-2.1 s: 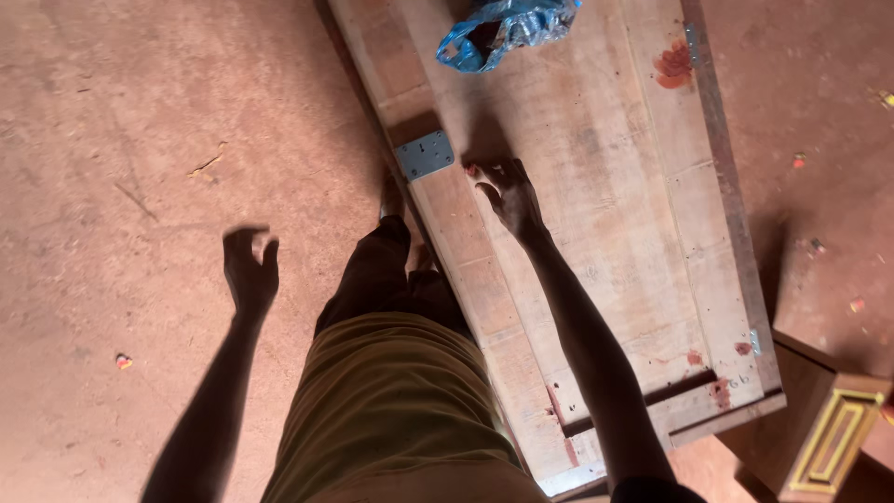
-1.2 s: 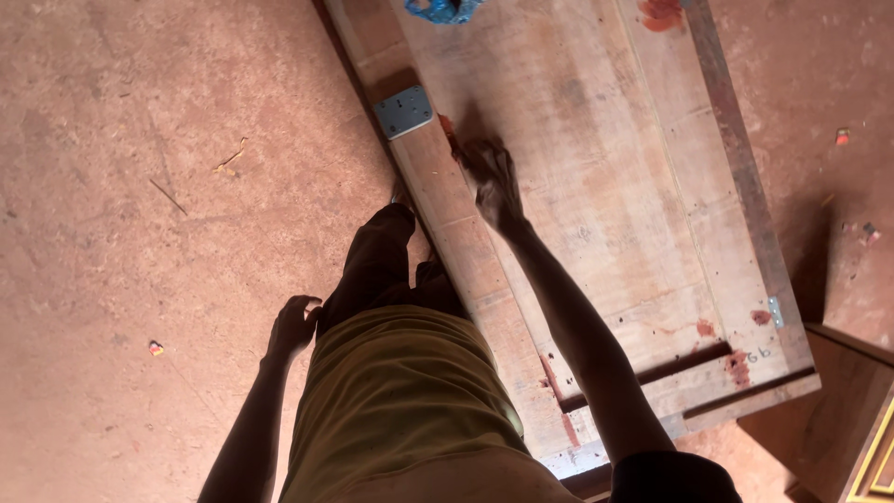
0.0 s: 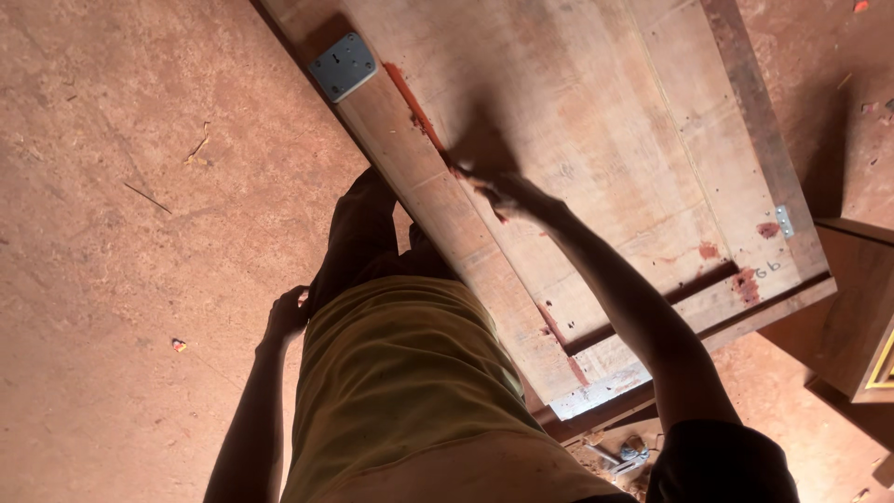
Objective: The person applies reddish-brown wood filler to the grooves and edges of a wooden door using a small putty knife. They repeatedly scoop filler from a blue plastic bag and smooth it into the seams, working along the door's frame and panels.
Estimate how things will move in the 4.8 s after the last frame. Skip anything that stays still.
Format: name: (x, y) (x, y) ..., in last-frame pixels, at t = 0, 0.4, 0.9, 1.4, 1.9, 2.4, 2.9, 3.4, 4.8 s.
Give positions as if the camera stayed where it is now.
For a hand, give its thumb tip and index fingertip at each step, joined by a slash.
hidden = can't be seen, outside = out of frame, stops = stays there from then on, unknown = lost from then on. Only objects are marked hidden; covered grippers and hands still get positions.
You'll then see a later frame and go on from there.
left hand: (310, 298)/(313, 290) (311, 297)/(314, 286) (313, 300)/(314, 290) (309, 294)/(314, 284) (309, 292)/(313, 283) (313, 294)/(318, 284) (312, 295)/(318, 286) (311, 295)/(317, 285) (315, 274)/(321, 267)
right hand: (480, 193)/(458, 174) (441, 148)/(433, 134) (431, 123)/(412, 106) (477, 188)/(472, 170) (468, 196)/(453, 181) (486, 200)/(461, 189) (468, 170)/(451, 153) (513, 239)/(491, 219) (529, 265)/(499, 257)

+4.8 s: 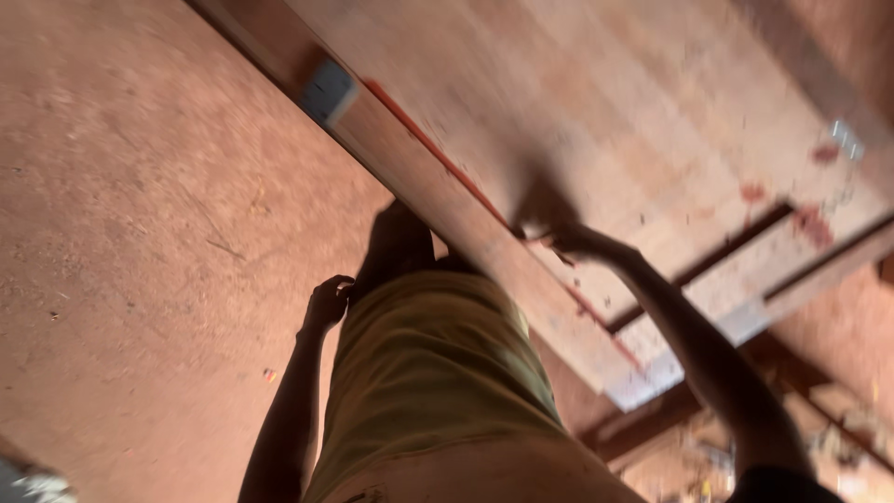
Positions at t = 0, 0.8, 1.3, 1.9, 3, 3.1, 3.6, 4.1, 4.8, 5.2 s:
left hand: (347, 286)/(353, 279) (272, 174)/(278, 168) (261, 169)/(266, 162) (334, 291)/(332, 284) (338, 186)/(344, 187) (335, 181)/(340, 185) (326, 170)/(328, 175) (324, 157)/(324, 162) (330, 171)/(334, 166) (328, 161)/(327, 165)
right hand: (551, 245)/(519, 242) outside outside (439, 22)/(429, 29) (537, 296)/(578, 295) (540, 307)/(571, 291) (519, 265)/(554, 276) (540, 294)/(574, 286) (484, 250)/(521, 256) (502, 254)/(514, 220)

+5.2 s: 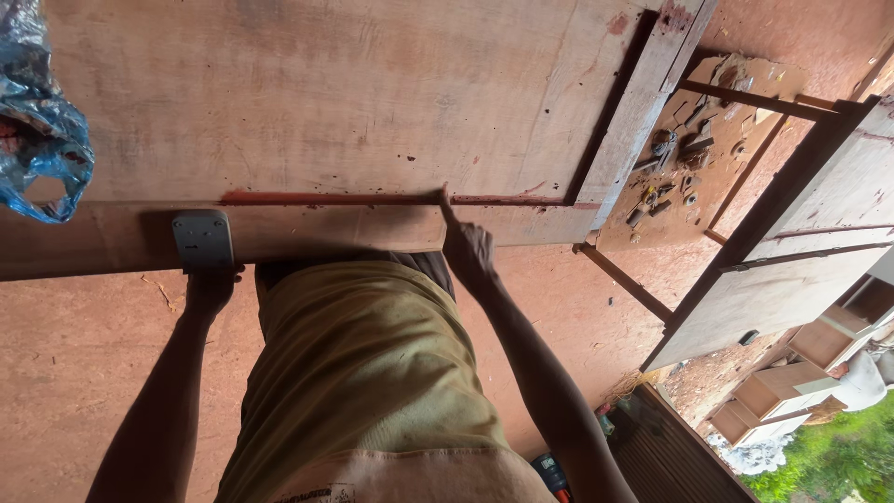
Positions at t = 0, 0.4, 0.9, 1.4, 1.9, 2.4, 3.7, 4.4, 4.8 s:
blue plastic bag: (36, 129) (36, 129) (36, 129) (36, 129) (36, 129) (36, 129) (10, 77) outside outside
left hand: (239, 259)/(241, 261) (245, 256)/(252, 253) (245, 271)/(250, 262) (238, 309)/(243, 303) (348, 368)/(344, 366) (322, 372)/(314, 363) outside (54, 446)/(57, 440) (62, 415)/(67, 406)
right hand: (462, 223)/(449, 188) (458, 214)/(465, 200) (339, 223)/(359, 197) (228, 197)/(188, 193) (258, 183)/(185, 214) (207, 182)/(151, 189) (63, 126)/(95, 134) outside outside

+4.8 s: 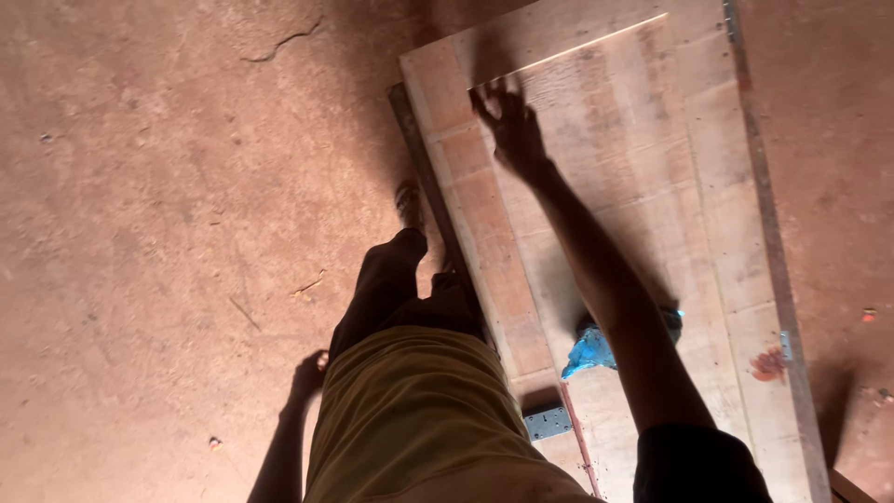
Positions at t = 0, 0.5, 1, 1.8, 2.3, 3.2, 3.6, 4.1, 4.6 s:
right hand: (508, 135)/(476, 95) (497, 171)/(508, 141) (496, 145)/(491, 116) (522, 242)/(512, 220) (488, 166)/(497, 163) (525, 236)/(519, 221) (528, 242)/(524, 224) (527, 232)/(517, 213) (521, 220)/(506, 200)

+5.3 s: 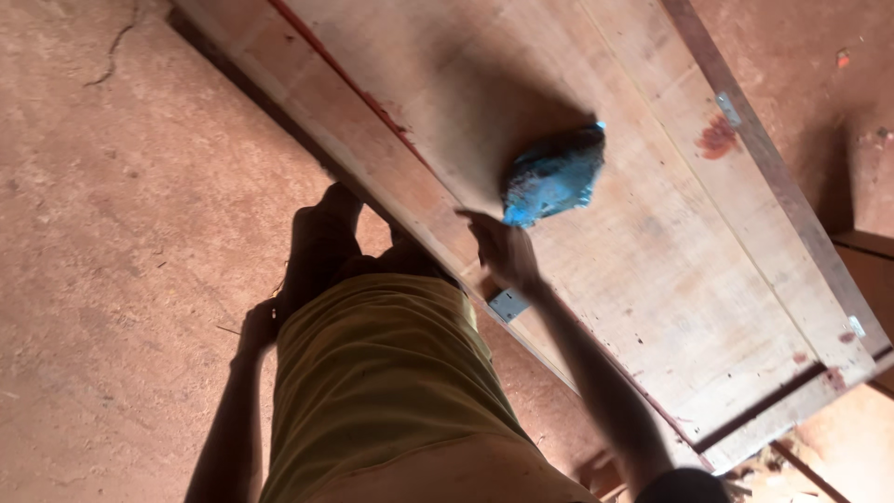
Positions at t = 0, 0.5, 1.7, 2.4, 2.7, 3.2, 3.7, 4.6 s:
blue plastic bag: (556, 176) (558, 159) (562, 87) stops
right hand: (480, 229)/(469, 221) (530, 139)/(523, 111) (560, 218)/(557, 210) (453, 169)/(456, 162) (448, 176)/(450, 150) (434, 148)/(431, 136) (462, 156)/(451, 139) (466, 199)/(445, 177)

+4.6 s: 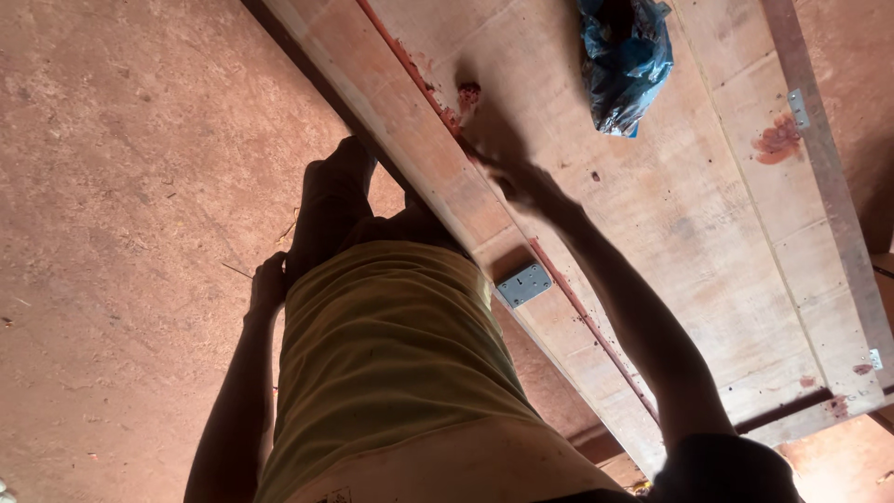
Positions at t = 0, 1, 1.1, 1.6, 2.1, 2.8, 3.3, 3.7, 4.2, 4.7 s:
left hand: (293, 266)/(292, 262) (295, 269)/(295, 266) (295, 269)/(296, 265) (294, 265)/(292, 263) (297, 263)/(292, 261) (301, 264)/(296, 261) (296, 254)/(291, 253) (288, 239)/(287, 237) (257, 207)/(255, 204) (132, 106)/(134, 102)
right hand: (489, 176)/(469, 150) (493, 177)/(470, 150) (508, 200)/(486, 173) (551, 262)/(535, 243) (496, 124)/(474, 92) (537, 238)/(525, 222) (554, 259)/(535, 237) (552, 236)/(548, 219) (499, 165)/(494, 158) outside

